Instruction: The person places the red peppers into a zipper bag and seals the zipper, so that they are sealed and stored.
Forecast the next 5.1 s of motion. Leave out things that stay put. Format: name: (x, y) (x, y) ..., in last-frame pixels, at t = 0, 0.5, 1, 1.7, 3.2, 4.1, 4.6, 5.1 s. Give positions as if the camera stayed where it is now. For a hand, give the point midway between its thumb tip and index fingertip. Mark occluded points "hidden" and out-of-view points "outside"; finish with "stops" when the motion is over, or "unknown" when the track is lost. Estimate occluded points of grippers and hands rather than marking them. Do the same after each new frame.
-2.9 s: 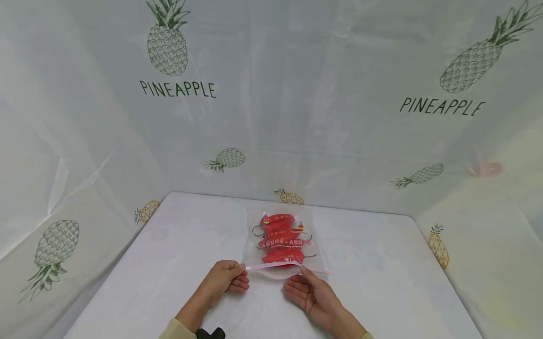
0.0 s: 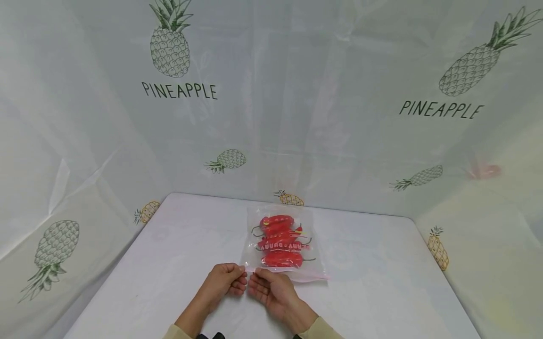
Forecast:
right hand: (254, 275) (259, 273) (265, 273) (263, 273) (273, 273) (278, 272) (280, 272) (283, 273)

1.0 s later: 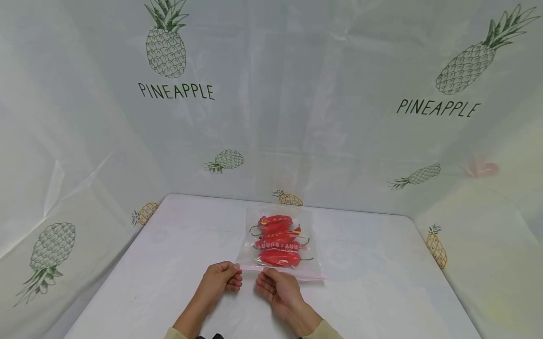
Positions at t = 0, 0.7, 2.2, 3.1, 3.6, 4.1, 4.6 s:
right hand: (264, 273) (262, 273) (272, 273) (277, 273) (279, 273) (282, 273) (287, 274)

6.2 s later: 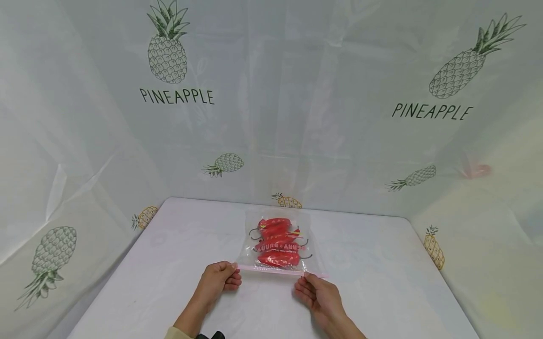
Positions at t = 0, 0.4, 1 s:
right hand: (306, 278) (316, 279) (327, 281)

